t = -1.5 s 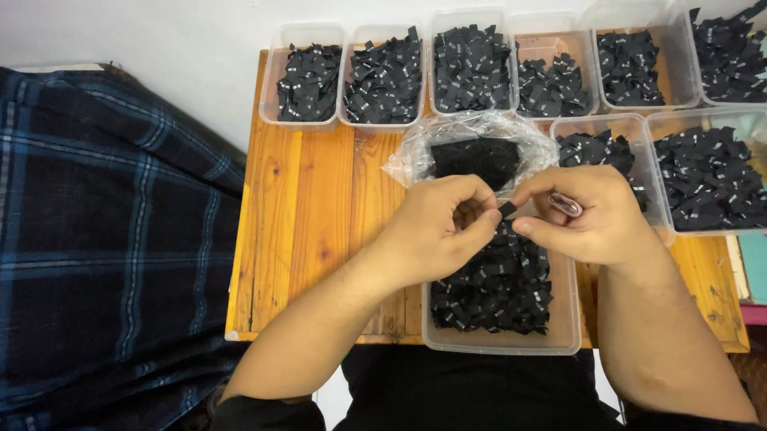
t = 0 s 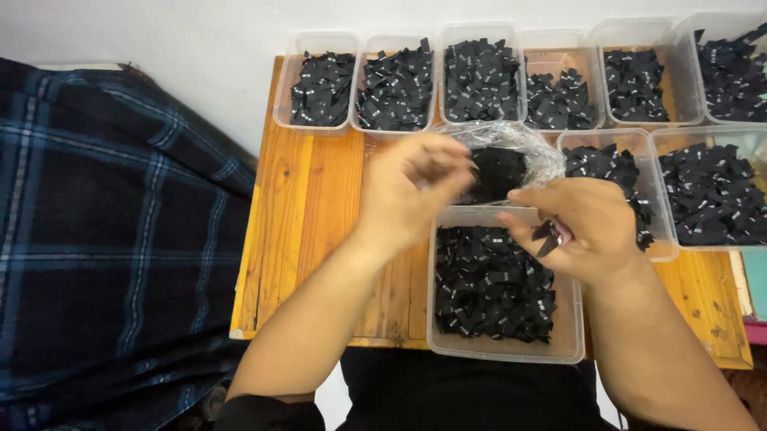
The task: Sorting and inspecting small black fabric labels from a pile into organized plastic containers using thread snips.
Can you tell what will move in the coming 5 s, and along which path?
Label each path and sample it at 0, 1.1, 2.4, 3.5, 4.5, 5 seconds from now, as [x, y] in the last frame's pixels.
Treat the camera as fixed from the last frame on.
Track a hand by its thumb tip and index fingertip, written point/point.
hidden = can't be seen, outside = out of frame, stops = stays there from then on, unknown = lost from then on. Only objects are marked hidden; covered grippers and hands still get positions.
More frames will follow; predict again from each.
pink-handled thread snips: [555, 235] [576, 209] [580, 200] [569, 212] [582, 208] [583, 208]
left hand: [455, 160]/[450, 139] [490, 230]/[512, 225] [489, 262]/[493, 276] [504, 215]/[506, 217] [513, 212]/[510, 192] [508, 205]/[511, 199]
right hand: [506, 211]/[518, 195] [529, 183]/[534, 176] [535, 179]/[537, 173] [515, 209]/[517, 202] [526, 204]/[530, 199] [530, 202]/[529, 195]

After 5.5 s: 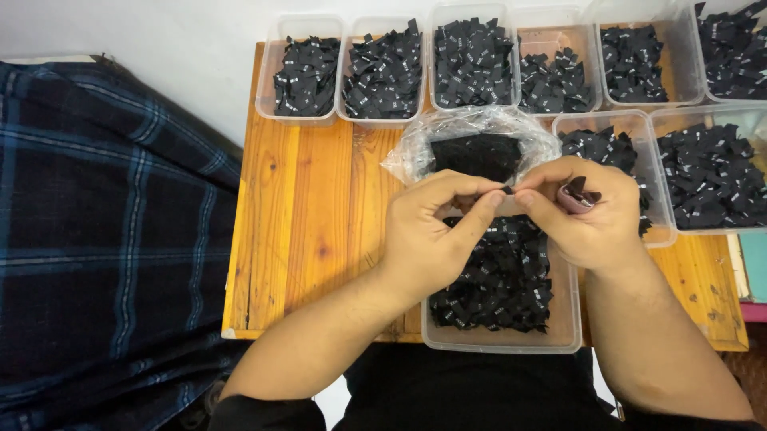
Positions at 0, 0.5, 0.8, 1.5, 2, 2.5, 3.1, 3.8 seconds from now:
pink-handled thread snips: [578, 196] [570, 196] [563, 198] [506, 197] stops
small black fabric label: [507, 190] [507, 188] [503, 186] [463, 176] stops
left hand: [499, 197]/[501, 191] [500, 198]/[504, 188] [495, 192]/[498, 186] [464, 184]/[473, 183] stops
right hand: [521, 191]/[523, 189] [516, 192]/[517, 187] [514, 189]/[514, 187] [504, 212]/[495, 196] stops

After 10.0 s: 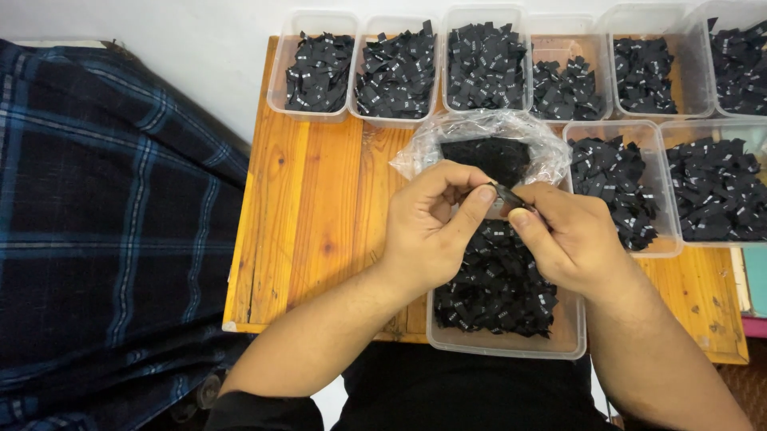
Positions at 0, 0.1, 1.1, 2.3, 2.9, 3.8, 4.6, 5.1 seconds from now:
pink-handled thread snips: [518, 201] [518, 201] [517, 200] [582, 173] [553, 194] [550, 209] [568, 197] [567, 196]
small black fabric label: [490, 184] [490, 184] [492, 186] [486, 170] [497, 187] [499, 202] [510, 199] [508, 191]
left hand: [491, 186]/[493, 183] [491, 186]/[493, 183] [491, 186]/[494, 185] [487, 197]/[492, 162] [489, 194]/[494, 171] [491, 198]/[489, 145] [505, 206]/[505, 152] [499, 195]/[509, 182]
right hand: [518, 202]/[506, 207] [518, 203]/[504, 206] [520, 204]/[507, 205] [556, 170]/[540, 151] [510, 192]/[515, 185] [511, 203]/[511, 198] [521, 197]/[522, 196] [524, 193]/[523, 193]

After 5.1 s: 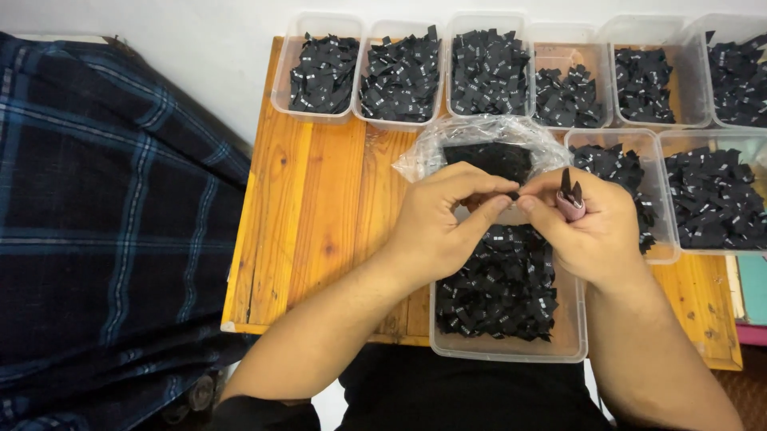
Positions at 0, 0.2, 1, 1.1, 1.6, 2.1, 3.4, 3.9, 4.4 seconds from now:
pink-handled thread snips: [570, 201] [573, 200] [521, 197] [520, 197] stops
small black fabric label: [513, 195] [511, 188] [492, 181] [492, 182] [493, 184] [493, 184] [496, 184] [500, 190] [498, 192]
left hand: [505, 199]/[515, 186] [500, 193]/[507, 184] [489, 188]/[498, 181] [492, 191]/[499, 183] [494, 193]/[500, 186] [495, 193]/[498, 187] [496, 194]/[500, 186] [499, 198]/[503, 194] [498, 200]/[501, 196]
right hand: [528, 197]/[526, 197] [532, 197]/[524, 190] [522, 209]/[513, 209] [522, 209]/[516, 213] [520, 209]/[511, 214] [520, 211]/[513, 211] [522, 207]/[510, 208] [520, 210]/[510, 213] [519, 212]/[511, 217]

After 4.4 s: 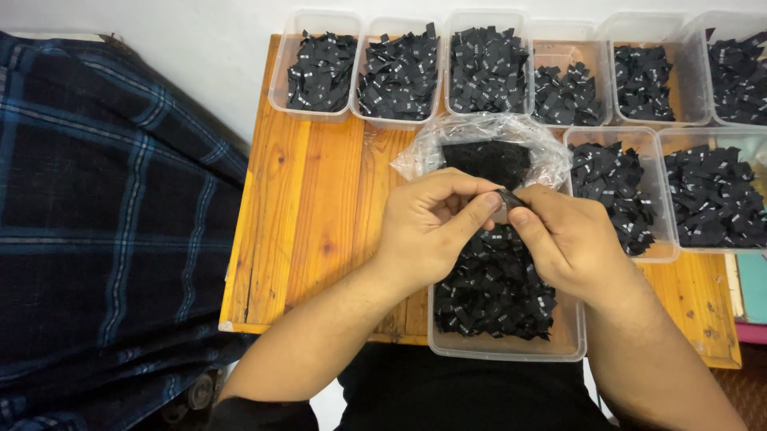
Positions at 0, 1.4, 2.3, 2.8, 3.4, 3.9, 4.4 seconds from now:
pink-handled thread snips: [515, 201] [515, 205] [536, 191] [546, 190] [560, 187] [587, 175] [581, 172]
small black fabric label: [497, 192] [501, 197] [481, 177] [462, 163] [442, 147] [431, 115] hidden
left hand: [497, 200]/[500, 196] [497, 203]/[504, 200] [465, 181]/[485, 170] [440, 163]/[466, 153] [431, 146]/[438, 133] [458, 105]/[459, 81] [519, 142]/[531, 130]
right hand: [518, 212]/[510, 216] [519, 208]/[509, 224] [533, 196]/[539, 168] [529, 192]/[535, 165] [532, 190]/[559, 125] [556, 173]/[578, 119] [564, 164]/[566, 132]

